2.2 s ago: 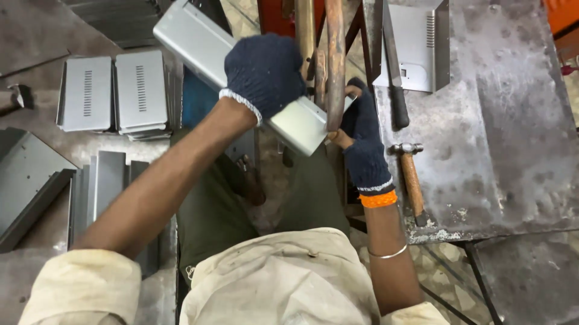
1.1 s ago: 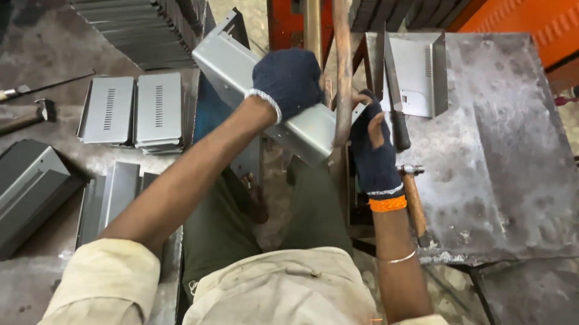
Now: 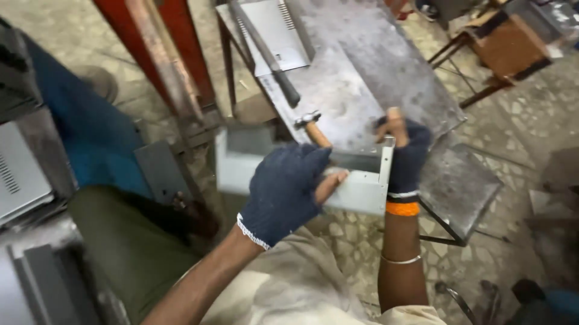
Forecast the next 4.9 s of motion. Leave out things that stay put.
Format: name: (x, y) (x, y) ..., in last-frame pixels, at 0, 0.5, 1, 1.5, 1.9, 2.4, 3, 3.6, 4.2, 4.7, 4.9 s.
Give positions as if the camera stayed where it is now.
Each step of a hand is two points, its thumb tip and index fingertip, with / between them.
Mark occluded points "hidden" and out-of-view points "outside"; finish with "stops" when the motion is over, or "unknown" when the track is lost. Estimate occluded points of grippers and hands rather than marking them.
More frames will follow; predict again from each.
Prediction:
grey sheet-metal chassis with vented end: (303, 172) (392, 107) (387, 112) stops
grey folded sheet-metal chassis: (36, 289) (36, 289) (36, 289) outside outside (110, 126) (60, 98) (219, 5) (240, 75) (251, 90) (249, 92)
grey vented end plate: (14, 172) (14, 172) (14, 172) (14, 172) (14, 172) outside outside (116, 191) (151, 163) (179, 148) (179, 146)
left hand: (336, 173)/(327, 166) (308, 165)/(304, 158) (37, 250)/outside outside outside (48, 169)/outside outside (45, 203)/(94, 168) (101, 155)/(153, 144) (154, 143)/(182, 152) (154, 138)/(179, 141)
right hand: (391, 115)/(378, 134) (350, 139)/(369, 116) (209, 169)/(196, 165) (47, 274)/(4, 262) (15, 267)/outside (133, 178)/(153, 140) (63, 161)/(107, 118) (245, 55)/(248, 52) (240, 112)/(243, 109) (239, 163)/(235, 146) (246, 165)/(234, 152)

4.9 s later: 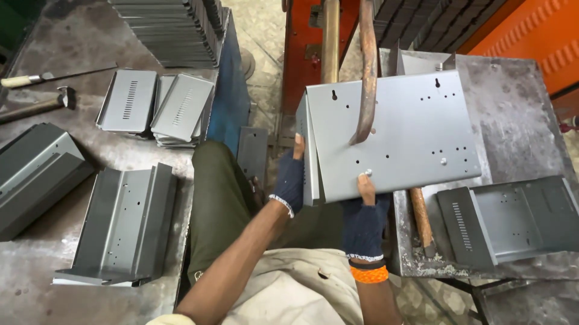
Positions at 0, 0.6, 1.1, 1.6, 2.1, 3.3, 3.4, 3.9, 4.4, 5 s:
grey folded sheet-metal chassis: (392, 135) (401, 115) (418, 89) (411, 86) (409, 83) (416, 97) (416, 96) (414, 91) (416, 84) (398, 84)
grey vented end plate: (308, 149) (314, 137) (335, 106) (330, 99) (326, 102) (380, 166) (380, 166) (377, 169) (397, 163) (376, 161)
left hand: (302, 136)/(312, 146) (343, 203)/(305, 129) (353, 161)/(316, 95) (352, 154)/(314, 88) (350, 159)/(311, 97) (340, 125)/(352, 115) (340, 124)/(353, 114) (338, 121)/(349, 117) (373, 152)/(360, 106) (348, 143)/(327, 100)
right hand: (359, 196)/(352, 179) (375, 175)/(372, 157) (390, 135)/(391, 122) (382, 131)/(386, 120) (387, 134)/(387, 126) (438, 141)/(425, 135) (438, 141)/(426, 136) (440, 146)/(439, 134) (451, 119)/(438, 120) (433, 120)/(424, 112)

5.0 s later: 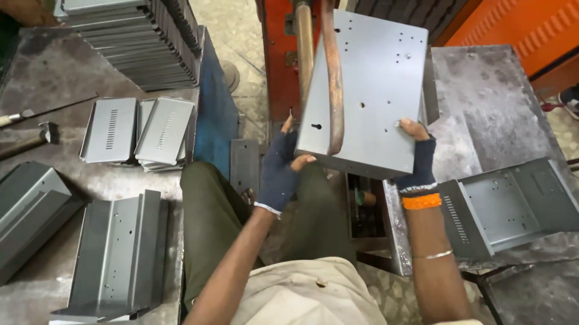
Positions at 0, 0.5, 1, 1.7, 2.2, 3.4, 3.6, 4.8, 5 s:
grey folded sheet-metal chassis: (364, 92) (335, 80) (303, 76) (328, 160) (385, 128) (389, 131) (390, 119) (317, 227) (329, 243)
grey vented end plate: (355, 168) (321, 159) (281, 152) (301, 164) (313, 143) (314, 146) (311, 137) (313, 200) (324, 200)
left hand: (323, 155)/(297, 114) (282, 143)/(269, 114) (244, 135)/(237, 113) (318, 129)/(294, 112) (327, 142)/(315, 101) (319, 154)/(308, 109) (324, 145)/(310, 105) (226, 168)/(253, 163) (240, 174)/(260, 175)
right hand: (407, 121)/(400, 112) (379, 115)/(371, 108) (335, 116)/(333, 109) (357, 134)/(372, 120) (359, 108)/(371, 117) (361, 120)/(370, 127) (358, 102)/(373, 112) (378, 177)/(374, 186) (386, 181)/(375, 187)

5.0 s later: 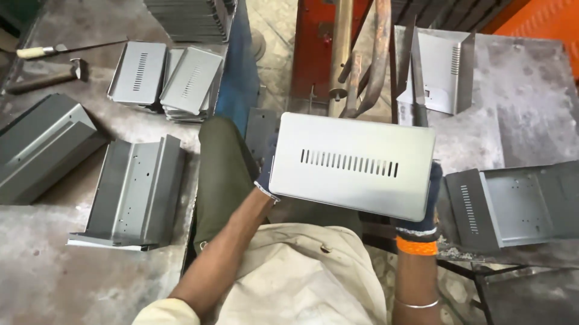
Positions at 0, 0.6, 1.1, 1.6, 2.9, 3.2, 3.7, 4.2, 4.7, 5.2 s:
grey folded sheet-metal chassis: (348, 208) (322, 88) (324, 41) (324, 44) (334, 32) (321, 45) (334, 137) (504, 228) (563, 208) outside
grey vented end plate: (350, 165) (368, 137) (371, 112) (370, 110) (379, 104) (369, 113) (380, 171) (573, 290) outside outside
left hand: (270, 128)/(289, 134) (351, 92)/(331, 106) (343, 69)/(338, 65) (348, 64)/(338, 61) (354, 62)/(350, 61) (352, 69)/(347, 69) (349, 132)/(333, 143) (545, 253)/(518, 243) (511, 244)/(516, 228) (433, 199)/(423, 196)
right hand: (417, 153)/(403, 160) (380, 144)/(396, 108) (362, 117)/(385, 81) (362, 115)/(382, 81) (387, 96)/(390, 75) (379, 104)/(392, 77) (386, 178)/(394, 121) outside/(553, 223) outside (500, 191)/(506, 191)

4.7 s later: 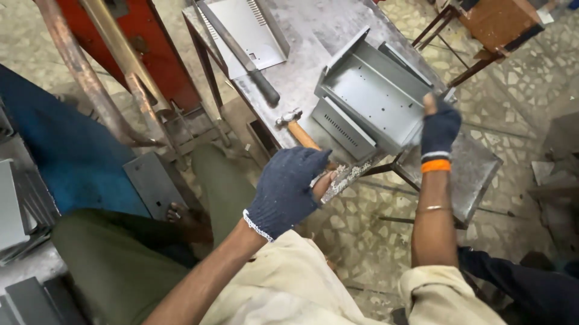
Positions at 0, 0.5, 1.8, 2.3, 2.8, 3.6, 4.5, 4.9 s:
grey folded sheet-metal chassis: (380, 95) (381, 94) (365, 99) stops
grey folded sheet-metal chassis: (36, 302) (36, 302) outside (76, 208) (14, 69) (224, 79) (194, 106) (187, 109)
grey vented end plate: (9, 203) (9, 203) (9, 203) outside outside (115, 200) (138, 173) (129, 166)
left hand: (332, 174)/(328, 159) (266, 174)/(260, 176) outside (12, 205)/(7, 204) outside (95, 199)/(125, 177) (106, 160)/(148, 164) (77, 148)/(130, 148)
right hand: (430, 96)/(427, 106) (333, 113)/(339, 108) (20, 304)/outside (132, 238)/(136, 194) (124, 180)/(116, 135) (233, 102)/(232, 100) (211, 169)/(199, 160) (215, 168)/(207, 155)

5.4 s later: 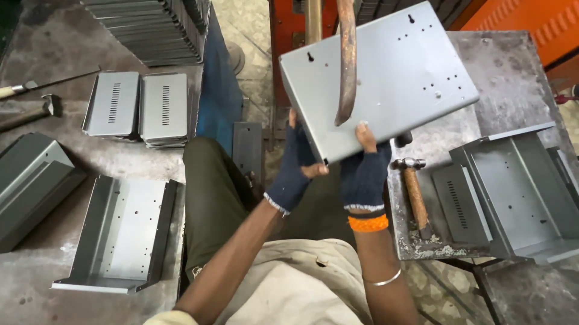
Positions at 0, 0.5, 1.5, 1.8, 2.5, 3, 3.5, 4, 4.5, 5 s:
grey folded sheet-metal chassis: (378, 81) (386, 67) (383, 75) (367, 97) (393, 77) (389, 78) (387, 60) (383, 66) (339, 55) (309, 55)
grey vented end plate: (299, 108) (307, 92) (306, 117) (332, 171) (358, 153) (356, 157) (379, 142) (370, 147) (328, 139) (283, 134)
left hand: (333, 177)/(291, 109) (338, 141)/(295, 84) (316, 140)/(283, 97) (284, 127)/(297, 97) (310, 111)/(327, 100) (311, 106)/(324, 103) (352, 133)/(331, 84) (328, 129)/(310, 93) (276, 114)/(276, 92) (236, 109)/(242, 106)
right hand: (361, 133)/(364, 119) (369, 107)/(386, 103) (378, 128)/(382, 112) (395, 137)/(394, 130) (418, 123)/(408, 120) (419, 124)/(416, 114) (435, 102)/(426, 100) (427, 105)/(420, 99) (385, 98)/(377, 92) (354, 99)/(344, 94)

